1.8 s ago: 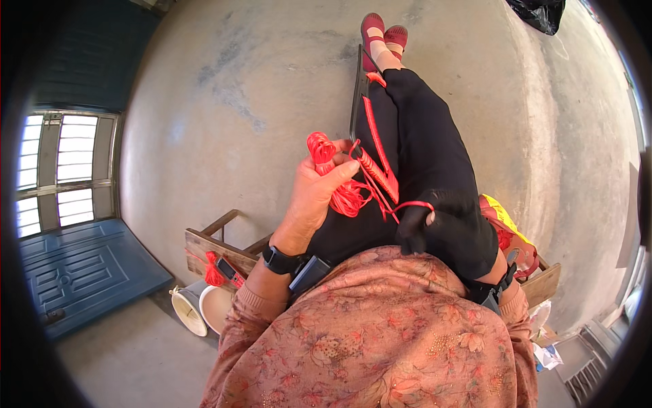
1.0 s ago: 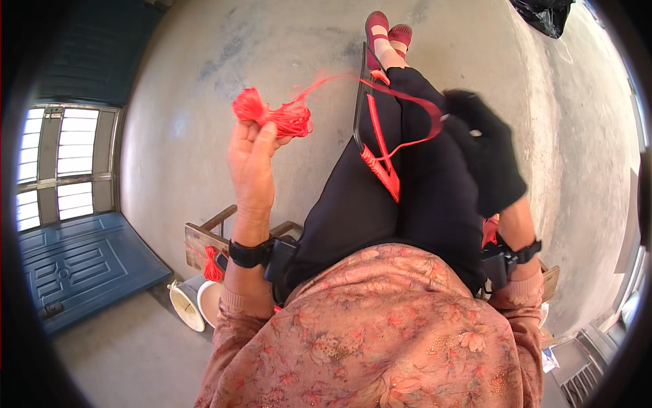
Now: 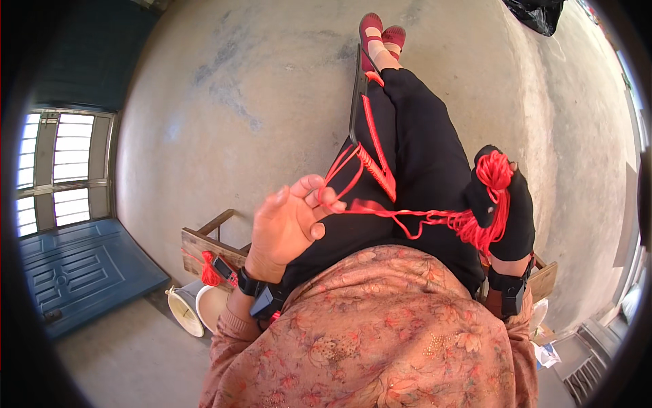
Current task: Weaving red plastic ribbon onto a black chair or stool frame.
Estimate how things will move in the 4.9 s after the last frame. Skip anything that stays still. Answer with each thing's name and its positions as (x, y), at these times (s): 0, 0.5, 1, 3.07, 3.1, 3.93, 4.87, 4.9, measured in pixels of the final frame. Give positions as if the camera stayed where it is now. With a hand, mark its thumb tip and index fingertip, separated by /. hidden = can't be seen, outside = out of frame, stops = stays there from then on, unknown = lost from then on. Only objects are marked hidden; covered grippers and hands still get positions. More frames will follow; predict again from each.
red plastic ribbon bundle: (489, 199) (562, 318) (399, 168) (156, 224) (171, 216) (259, 122) (363, 134) (365, 133)
left hand: (268, 187)/(318, 176) (337, 157)/(407, 155) (302, 213)/(317, 211) (112, 204)/(136, 193) (124, 193)/(150, 179) (258, 126)/(257, 112) (360, 159)/(339, 128) (362, 160)/(342, 128)
right hand: (517, 169)/(482, 168) (564, 282)/(558, 248) (385, 179)/(392, 157) (368, 222)/(360, 211) (377, 228)/(367, 218) (440, 111)/(439, 103) (370, 141)/(372, 144) (371, 137)/(371, 142)

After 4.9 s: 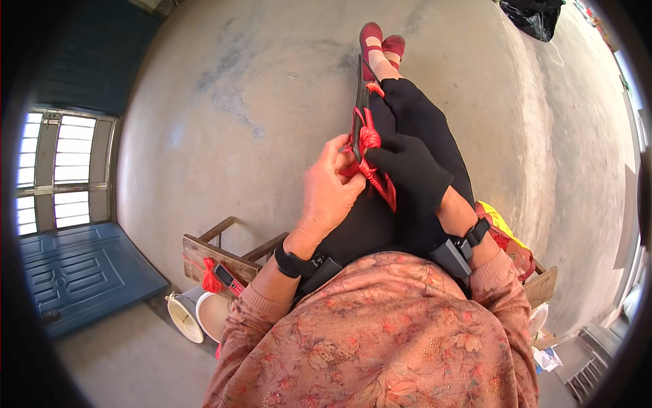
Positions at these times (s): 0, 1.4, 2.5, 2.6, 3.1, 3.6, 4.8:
red plastic ribbon bundle: (367, 143) (385, 182) (362, 182) (362, 180) (501, 169) (470, 167) (369, 157)
black frame partly wrapped in red ribbon: (366, 129) (366, 129) (351, 135) (348, 135) (364, 136) stops
left hand: (364, 170)/(344, 138) (303, 184)/(310, 174) (337, 183)/(341, 182) (341, 184)/(344, 186) (331, 215)/(341, 230) (323, 203)/(331, 214) (361, 173)/(365, 156)
right hand: (372, 148)/(372, 152) (376, 198)/(391, 177) (379, 193)/(379, 186) (377, 193)/(378, 184) (503, 135)/(484, 127) (461, 133)/(451, 130) (388, 164)/(379, 139)

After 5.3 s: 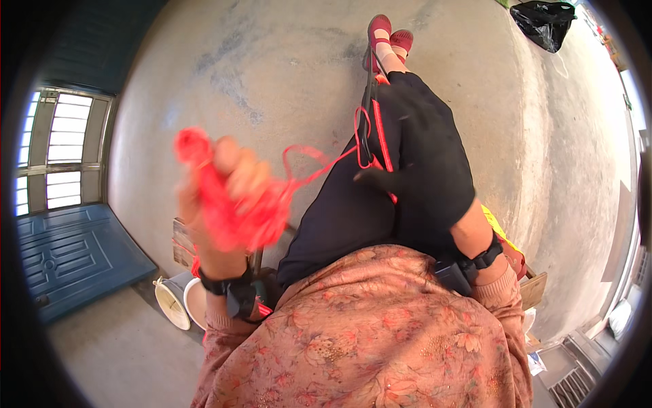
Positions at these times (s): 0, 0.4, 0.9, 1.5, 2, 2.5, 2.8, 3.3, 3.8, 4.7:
red plastic ribbon bundle: (232, 199) (227, 190) (138, 271) (351, 163) (280, 117) (453, 127) (510, 265) (376, 172) (504, 152) (197, 208)
left hand: (193, 157)/(213, 171) (202, 152)/(231, 151) (97, 271)/(114, 253) (373, 168)/(361, 151) (290, 129)/(283, 113) (345, 153)/(348, 134) (311, 159)/(346, 172) (328, 226)/(331, 235) (297, 190)/(322, 185) (152, 162)/(163, 184)
right hand: (369, 161)/(383, 98) (411, 258)/(406, 251) (341, 227)/(328, 206) (435, 217)/(425, 223) (419, 134)/(417, 127) (474, 131)/(458, 108) (544, 227)/(492, 212) (371, 187)/(379, 166) (521, 123)/(504, 110) (365, 152)/(359, 99)

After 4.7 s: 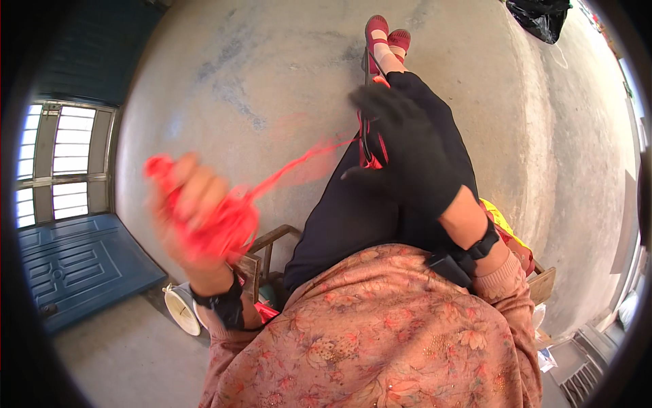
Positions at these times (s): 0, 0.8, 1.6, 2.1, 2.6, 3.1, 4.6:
red plastic ribbon bundle: (202, 214) (356, 165) (362, 146) (392, 130) (568, 272) (382, 171) (192, 253)
left hand: (157, 172)/(168, 192) (381, 166)/(366, 158) (360, 157)/(350, 131) (363, 159)/(350, 120) (315, 139)/(367, 131) (322, 226)/(332, 231) (123, 205)/(160, 229)
right hand: (365, 154)/(355, 102) (442, 222)/(433, 232) (387, 141)/(386, 129) (400, 137)/(393, 128) (561, 251)/(530, 274) (374, 186)/(382, 165) (380, 206)/(381, 199)

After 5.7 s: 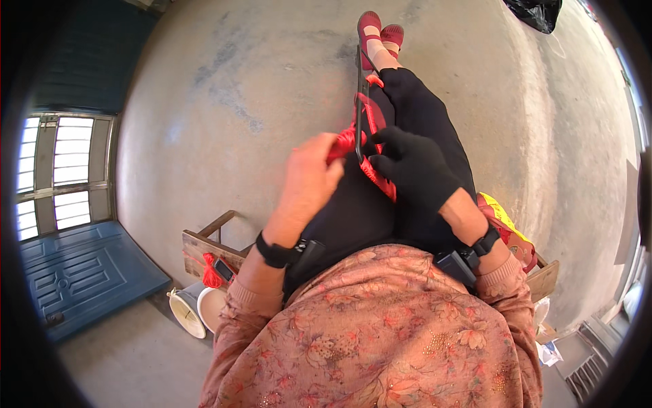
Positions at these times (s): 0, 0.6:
red plastic ribbon bundle: (344, 143) (488, 114)
left hand: (336, 157)/(334, 131) (336, 171)/(351, 140)
right hand: (378, 158)/(380, 146) (521, 104)/(499, 97)

